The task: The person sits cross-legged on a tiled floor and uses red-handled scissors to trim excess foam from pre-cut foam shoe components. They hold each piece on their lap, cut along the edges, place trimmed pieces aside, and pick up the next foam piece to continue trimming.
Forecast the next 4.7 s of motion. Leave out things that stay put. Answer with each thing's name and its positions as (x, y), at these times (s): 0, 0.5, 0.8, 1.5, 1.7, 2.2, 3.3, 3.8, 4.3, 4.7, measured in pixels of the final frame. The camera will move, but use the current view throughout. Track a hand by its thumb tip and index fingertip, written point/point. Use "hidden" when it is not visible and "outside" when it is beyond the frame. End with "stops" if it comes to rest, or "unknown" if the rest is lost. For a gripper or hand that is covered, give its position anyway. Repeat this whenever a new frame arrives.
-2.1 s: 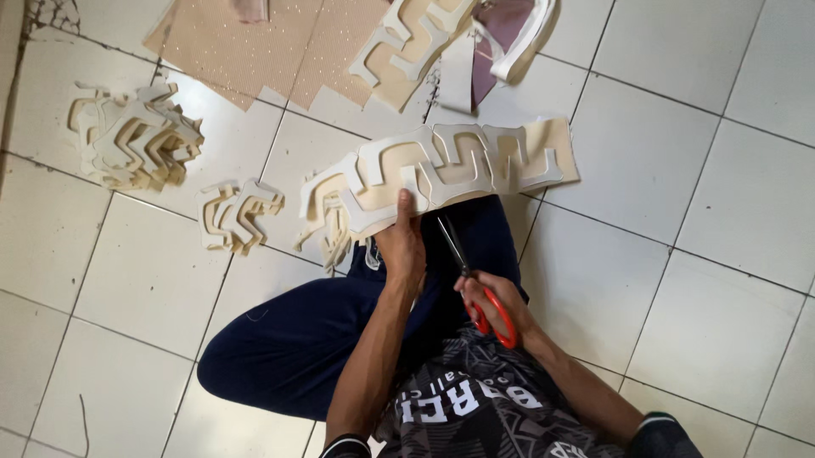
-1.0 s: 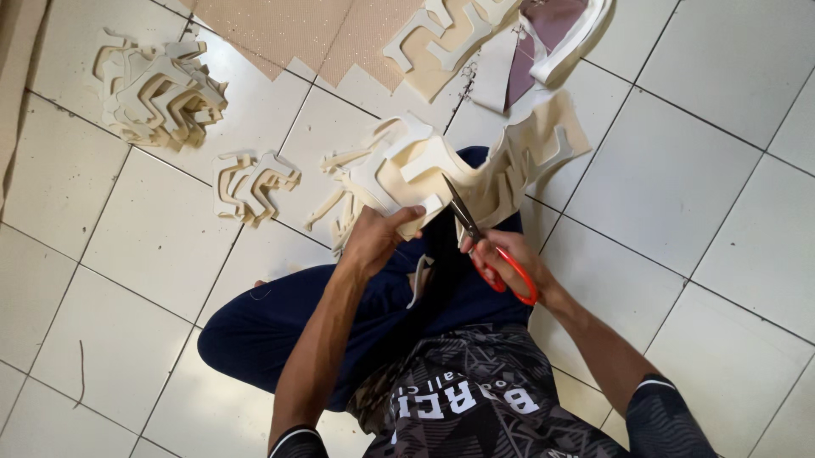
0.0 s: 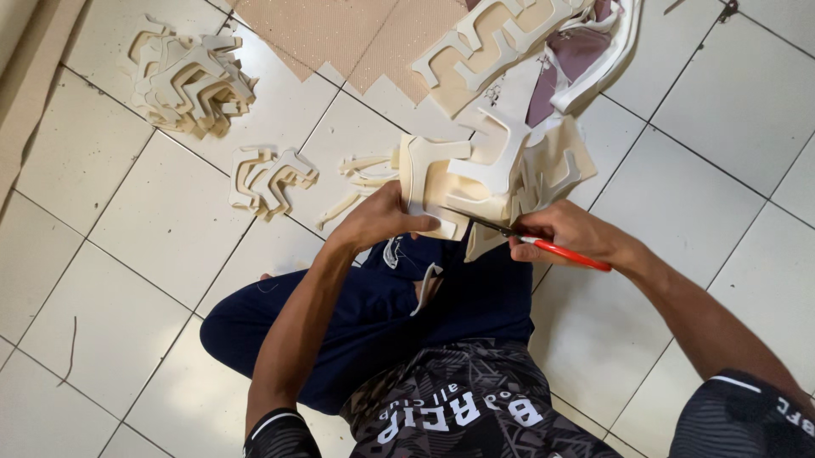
red-handled scissors: (525, 238) (504, 259) (500, 266) (457, 289) (458, 291) (461, 262) (367, 265) (389, 273) (390, 271) (396, 270)
foam strip with white shoe components: (499, 172) (502, 176) (496, 176) (485, 183) (485, 184) (486, 196) (496, 188) stops
U-shaped foam shoe piece: hidden hidden hidden (451, 246) (451, 250) (397, 291) (272, 247) (285, 237) (326, 245) (333, 254)
left hand: (434, 226)/(430, 210) (434, 216)/(433, 196) (420, 215)/(418, 190) (412, 238)/(403, 206) (412, 242)/(397, 206) (371, 259)/(376, 225) (303, 246)/(303, 239) (319, 263)/(305, 235) (332, 247)/(337, 247) (308, 236)/(305, 210)
right hand: (513, 257)/(520, 249) (483, 258)/(470, 262) (468, 259)/(470, 266) (442, 270)/(427, 279) (438, 269)/(434, 282) (453, 270)/(451, 275) (358, 273)/(361, 273) (381, 286)/(382, 285) (377, 283)/(371, 277) (385, 281)/(386, 281)

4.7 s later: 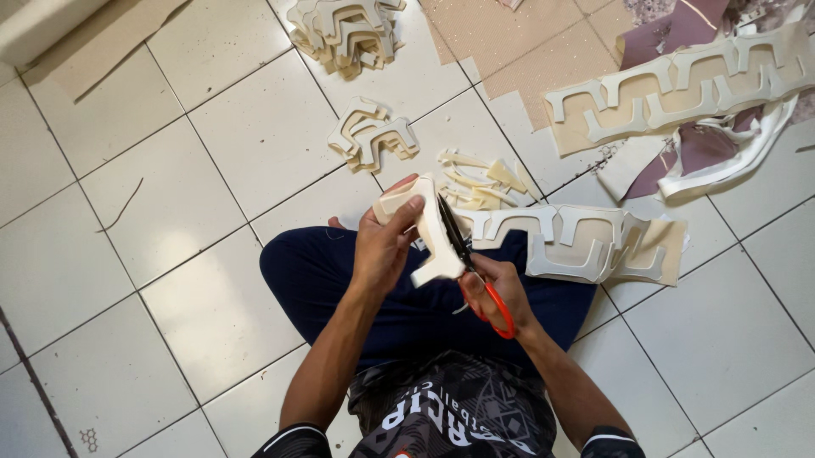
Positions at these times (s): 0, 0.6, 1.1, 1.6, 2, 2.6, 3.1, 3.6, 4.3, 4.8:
red-handled scissors: (475, 272) (493, 270) (484, 268) (474, 277) (477, 275) (553, 309) (502, 329) (504, 306) (510, 296) (508, 288)
foam strip with white shoe components: (573, 242) (573, 242) (573, 242) (573, 242) (573, 242) (551, 244) (563, 240) (552, 243) (556, 247) (585, 245)
U-shaped foam shoe piece: (430, 232) (430, 255) (349, 135) (344, 138) (302, 134) stops
U-shaped foam shoe piece: hidden hidden hidden hidden hidden hidden hidden hidden (464, 241) (446, 230)
left hand: (421, 206)/(421, 182) (440, 226)/(443, 202) (326, 144)/(322, 137) (392, 140)/(388, 105) (365, 125)/(338, 100) (479, 238)/(462, 246) (475, 213)/(476, 220) (488, 237)/(480, 252) (485, 240)/(486, 235) (470, 231)/(469, 234)
right hand: (468, 277)/(455, 278) (490, 276)/(475, 281) (484, 265)/(473, 281) (469, 271)/(462, 289) (475, 267)/(465, 287) (546, 303)/(531, 308) (496, 327)/(486, 333) (500, 302)/(483, 295) (505, 290)/(493, 301) (502, 285)/(493, 302)

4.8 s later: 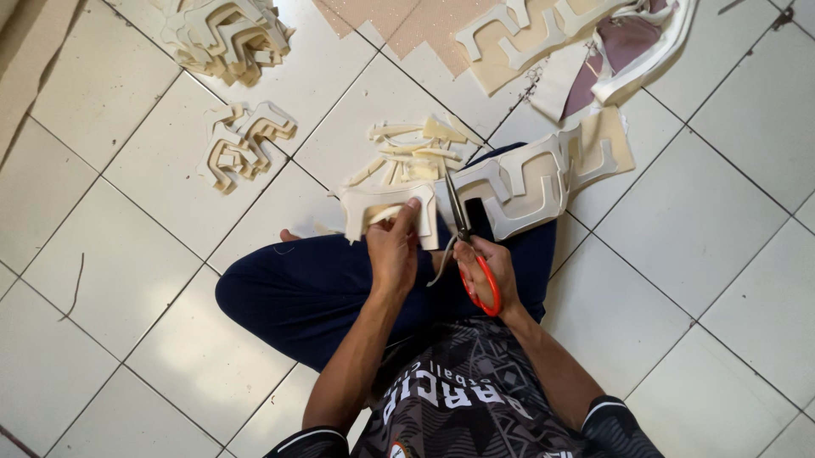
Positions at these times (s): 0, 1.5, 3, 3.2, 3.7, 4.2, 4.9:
red-handled scissors: (466, 244) (479, 250) (453, 252) (446, 254) (470, 239) (546, 249) (526, 261)
foam strip with white shoe components: (532, 181) (532, 181) (532, 181) (532, 181) (532, 181) (534, 179) (500, 177)
U-shaped foam shoe piece: (390, 207) (421, 209) (279, 143) (266, 119) stops
left hand: (412, 201)/(412, 204) (438, 209)/(432, 212) (243, 167)/(235, 164) (245, 160)/(246, 163) (382, 184)/(376, 175) (507, 225)/(503, 221) (467, 187)/(465, 175)
right hand: (459, 244)/(458, 262) (469, 250)/(461, 263) (450, 248)/(441, 266) (441, 246)/(435, 266) (458, 239)/(453, 249) (545, 242)/(529, 259) (519, 259)/(510, 274)

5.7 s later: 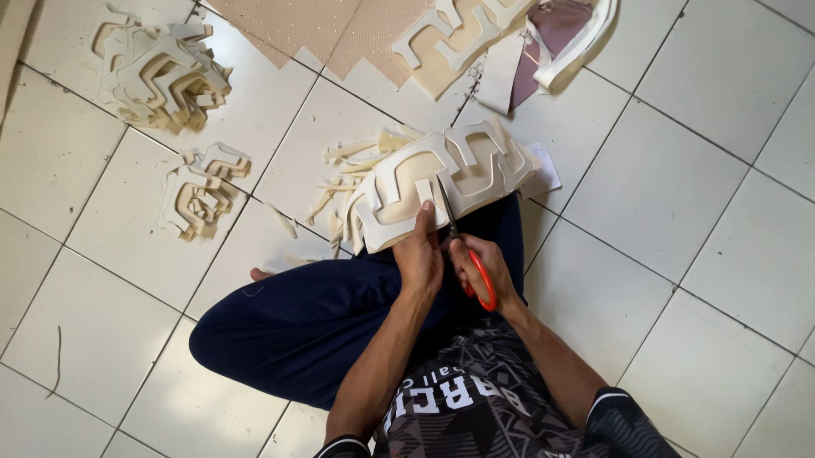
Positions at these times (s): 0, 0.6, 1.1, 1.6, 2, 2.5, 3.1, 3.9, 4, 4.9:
red-handled scissors: (460, 244) (479, 238) (575, 172) (524, 216) (505, 221) (482, 248) (486, 277) (618, 256) (582, 255) (518, 286)
foam strip with white shoe components: (439, 182) (428, 167) (513, 94) (468, 159) (459, 168) (470, 188) (468, 198) (530, 147) (519, 153) (524, 193)
left hand: (425, 208)/(415, 195) (409, 216)/(416, 202) (489, 119)/(496, 108) (430, 185)/(430, 171) (426, 210)/(427, 193) (418, 208)/(412, 179) (408, 192)/(415, 186) (496, 175)/(495, 153) (499, 173)/(497, 157) (490, 225)/(482, 200)
right hand: (455, 242)/(451, 260) (477, 240)/(463, 249) (555, 181)/(562, 188) (515, 223)/(514, 235) (491, 234)/(496, 236) (479, 245)/(460, 256) (460, 271)/(459, 280) (587, 230)/(583, 223) (584, 237)/(551, 240) (504, 258)/(500, 284)

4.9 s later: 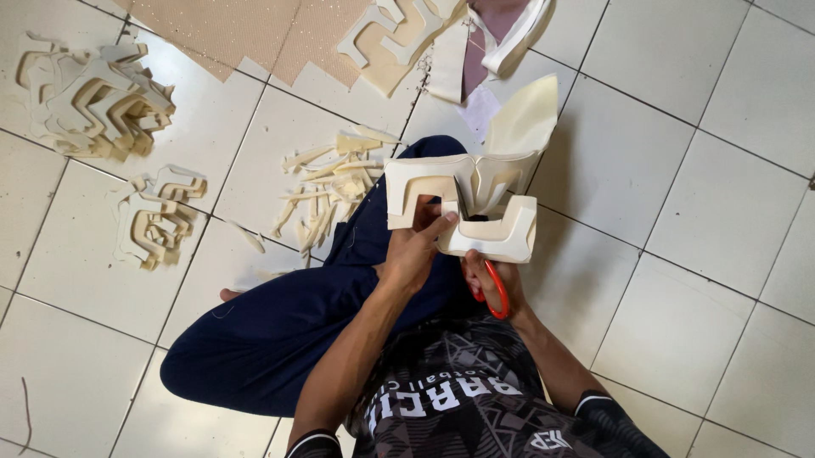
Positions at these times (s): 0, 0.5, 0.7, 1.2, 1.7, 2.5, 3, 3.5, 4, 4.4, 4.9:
red-handled scissors: (488, 274) (487, 260) (456, 243) (452, 208) (448, 200) (367, 228) (350, 244) (350, 253) (352, 258) (349, 256) (341, 254)
foam strip with white shoe components: (478, 182) (445, 173) (425, 172) (423, 161) (423, 142) stops
U-shaped foam shoe piece: (492, 237) (435, 243) (407, 265) (395, 236) (395, 254) (256, 206) (245, 237) (242, 237) (270, 245) (274, 249) (285, 265)
left hand: (452, 217)/(442, 193) (401, 211)/(403, 187) (381, 220)/(380, 199) (359, 205)/(354, 181) (362, 213)/(358, 191) (289, 214)/(282, 206) (274, 236)/(267, 225) (273, 252)/(260, 232) (282, 241)/(292, 244) (287, 245)/(297, 240) (260, 245)/(257, 226)
right hand: (470, 248)/(471, 273) (470, 251)/(461, 267) (461, 245)/(467, 268) (442, 212)/(445, 231) (434, 206)/(448, 218) (364, 229)/(358, 241) (347, 252)/(350, 260) (344, 269)/(344, 266) (338, 267)/(342, 270) (338, 271)/(347, 275) (330, 268)/(332, 265)

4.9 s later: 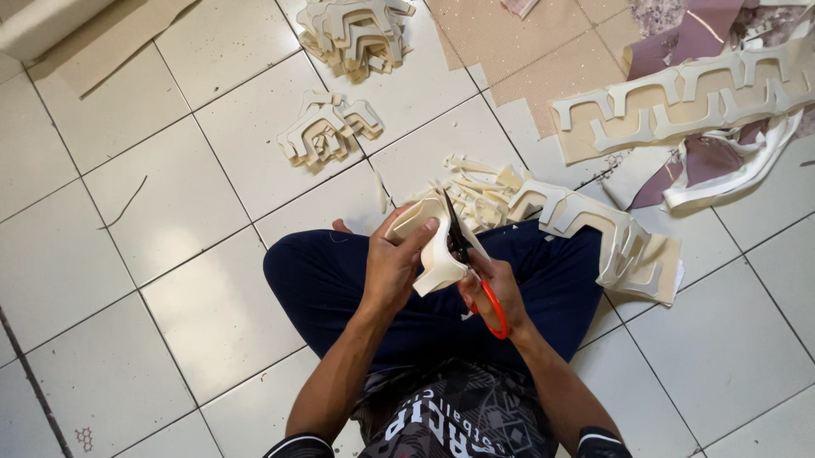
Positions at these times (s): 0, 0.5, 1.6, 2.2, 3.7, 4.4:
red-handled scissors: (472, 270) (478, 275) (452, 270) (519, 300) (532, 317) (539, 309)
foam strip with white shoe components: (599, 229) (599, 229) (599, 229) (599, 229) (567, 228) (566, 242)
U-shaped foam shoe piece: (433, 248) (421, 266) (319, 131) stops
left hand: (429, 221)/(429, 204) (425, 238)/(426, 218) (383, 165)/(401, 169) (421, 190)/(432, 195) (527, 238)/(522, 223) (529, 258)/(528, 246)
right hand: (465, 275)/(451, 271) (474, 289)/(462, 283) (447, 267)/(442, 287) (516, 297)/(500, 303) (531, 313)/(513, 311) (539, 305)/(520, 315)

